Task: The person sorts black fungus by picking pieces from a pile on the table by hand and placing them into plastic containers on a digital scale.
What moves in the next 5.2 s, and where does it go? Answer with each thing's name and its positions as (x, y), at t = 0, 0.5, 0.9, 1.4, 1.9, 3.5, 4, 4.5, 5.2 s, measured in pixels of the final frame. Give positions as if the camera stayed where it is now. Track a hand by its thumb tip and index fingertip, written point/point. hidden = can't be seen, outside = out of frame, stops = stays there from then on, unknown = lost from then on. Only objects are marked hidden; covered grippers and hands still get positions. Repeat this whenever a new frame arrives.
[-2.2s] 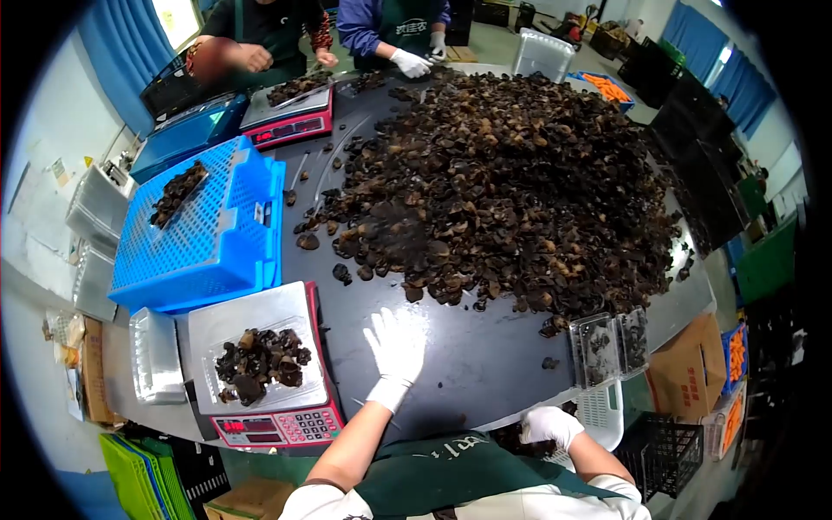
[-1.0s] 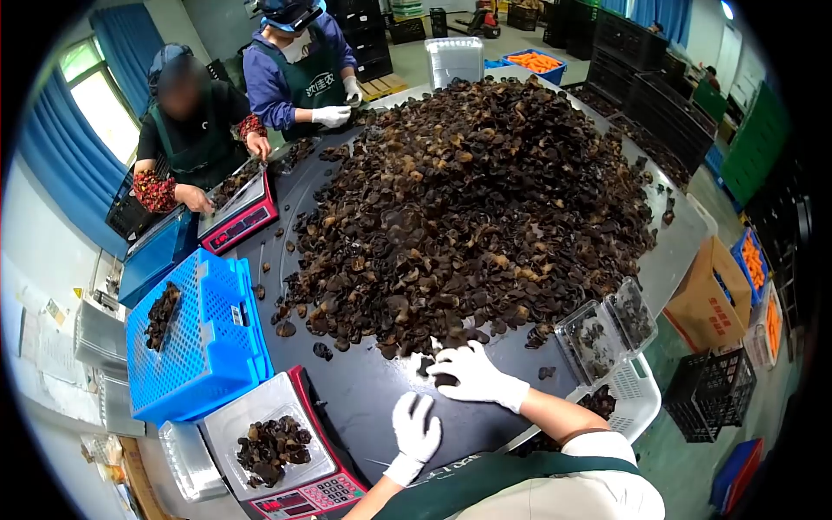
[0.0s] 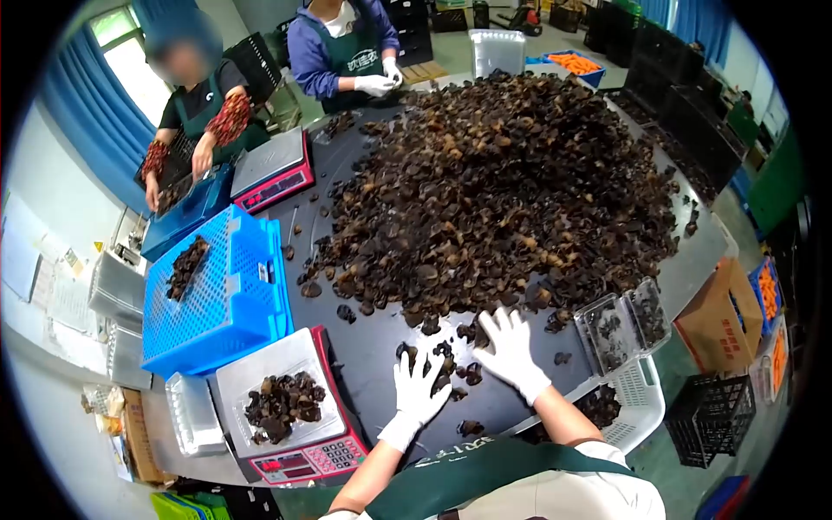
handful of black fungus pieces: (455, 364) (456, 381) (456, 381) (456, 381) (456, 381) (498, 398) (514, 392) (530, 386) (456, 391)
left hand: (444, 385)/(440, 357) (410, 411)/(407, 394) (420, 419)/(421, 402) (406, 415)/(405, 398) (403, 382)/(394, 358) (435, 367)/(431, 353) unknown
right hand: (477, 354)/(483, 318) (502, 403)/(506, 401) (458, 427)/(449, 422) (490, 363)/(486, 356) (486, 369)/(485, 366) (470, 402)/(483, 363) unknown

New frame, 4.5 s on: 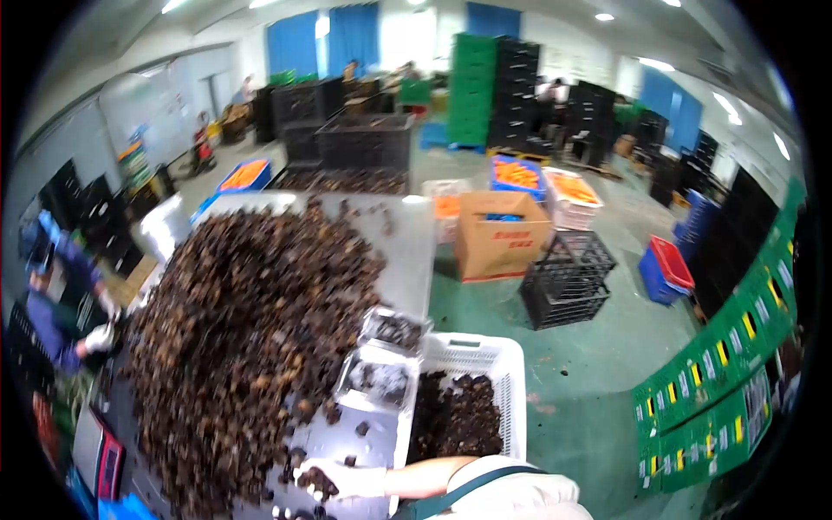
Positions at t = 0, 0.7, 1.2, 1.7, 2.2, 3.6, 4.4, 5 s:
handful of black fungus pieces: (316, 485) outside outside hidden hidden hidden hidden hidden
left hand: (275, 517)/(284, 508) outside/(294, 512) outside outside unknown
right hand: (311, 475)/(302, 480) (302, 504)/(297, 503) outside outside outside outside outside (229, 507)/(226, 506)

